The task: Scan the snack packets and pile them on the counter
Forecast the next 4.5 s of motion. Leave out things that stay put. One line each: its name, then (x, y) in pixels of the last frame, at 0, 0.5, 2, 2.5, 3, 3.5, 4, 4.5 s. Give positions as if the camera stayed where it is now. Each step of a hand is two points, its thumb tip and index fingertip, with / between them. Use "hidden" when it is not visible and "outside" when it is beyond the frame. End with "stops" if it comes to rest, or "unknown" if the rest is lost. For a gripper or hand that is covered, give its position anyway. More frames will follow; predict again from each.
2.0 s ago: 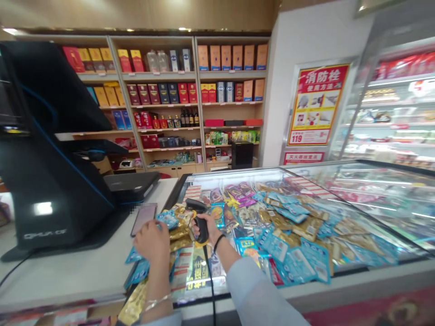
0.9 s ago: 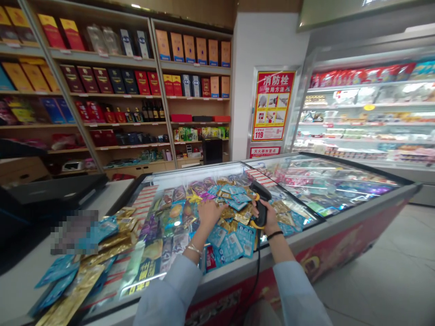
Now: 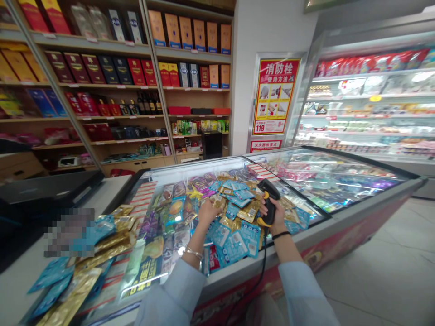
black and yellow barcode scanner: (270, 199) (270, 201) (268, 198) (243, 198) (140, 234) (141, 233) (141, 231) (212, 198)
gold snack packet: (217, 204) (209, 195) (205, 186) (155, 213) (83, 253) (75, 262) (76, 255) (68, 270)
left hand: (220, 209)/(214, 204) (207, 197)/(205, 194) (203, 187)/(201, 186) unknown
right hand: (268, 198)/(265, 197) (269, 199)/(266, 196) (266, 196)/(261, 195) (241, 196)/(237, 196) (130, 230)/(130, 236) (135, 231)/(134, 234) (137, 230)/(136, 234) (209, 197)/(207, 198)

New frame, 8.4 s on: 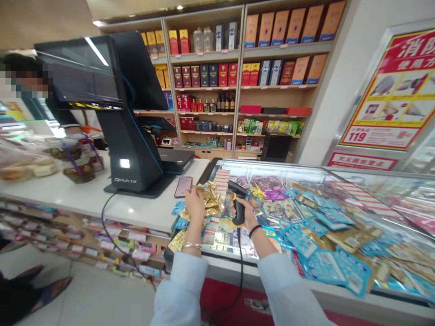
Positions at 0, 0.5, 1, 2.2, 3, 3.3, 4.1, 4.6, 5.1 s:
black and yellow barcode scanner: (239, 201) (237, 202) (236, 202) (237, 203) (327, 198) (397, 223) (398, 240) (396, 240) (401, 248)
gold snack packet: (202, 193) (200, 199) (202, 198) (196, 208) stops
blue snack packet: hidden hidden hidden hidden hidden hidden (315, 226) (321, 222) (325, 222)
left hand: (197, 192)/(197, 186) (201, 195)/(192, 194) (203, 194)/(196, 193) (194, 205)/(189, 204) (236, 190)/(229, 186) (279, 197)/(272, 191) (317, 211)/(307, 203) (321, 220)/(308, 209) (326, 224)/(313, 209)

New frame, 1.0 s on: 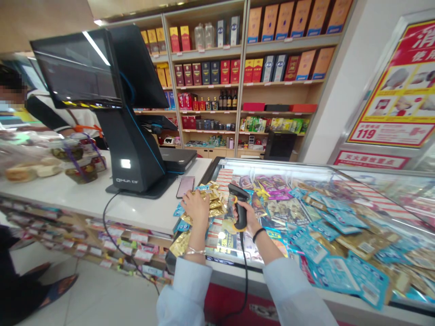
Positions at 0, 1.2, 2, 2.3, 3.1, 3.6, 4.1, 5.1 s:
black and yellow barcode scanner: (240, 204) (241, 205) (340, 201) (421, 230) (420, 247) (418, 247) (423, 256) (397, 227)
gold snack packet: (204, 199) (198, 210) stops
blue snack packet: hidden hidden hidden hidden (323, 229) (330, 224) (334, 225) (286, 181)
left hand: (206, 195)/(198, 193) (196, 206)/(190, 205) (240, 191)/(232, 186) (286, 199)/(277, 192) (326, 213)/(314, 204) (331, 222)/(316, 211) (336, 227)/(321, 211) (281, 185)/(282, 177)
right hand: (237, 201)/(235, 206) (239, 202)/(239, 205) (335, 197)/(325, 194) (417, 225)/(400, 218) (420, 243)/(405, 235) (416, 244)/(402, 238) (419, 249)/(405, 242) (388, 222)/(375, 218)

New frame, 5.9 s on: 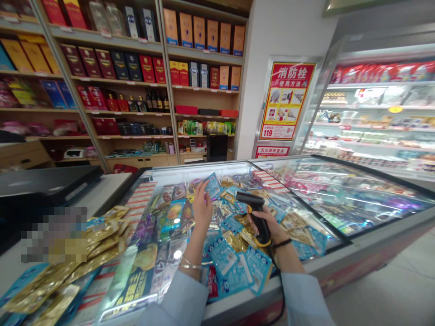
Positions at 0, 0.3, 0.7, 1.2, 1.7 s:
black and yellow barcode scanner: (257, 214) (258, 214) (259, 214) (280, 221) (179, 222)
blue snack packet: (213, 187) (212, 187) (211, 186) (205, 195) (98, 219)
left hand: (207, 192)/(209, 182) (206, 192)/(207, 181) (205, 193)/(206, 181) (201, 196)/(200, 185) (92, 219)/(98, 203)
right hand: (252, 212)/(249, 211) (252, 211)/(250, 211) (253, 211)/(251, 211) (274, 217)/(271, 218) (173, 220)/(173, 228)

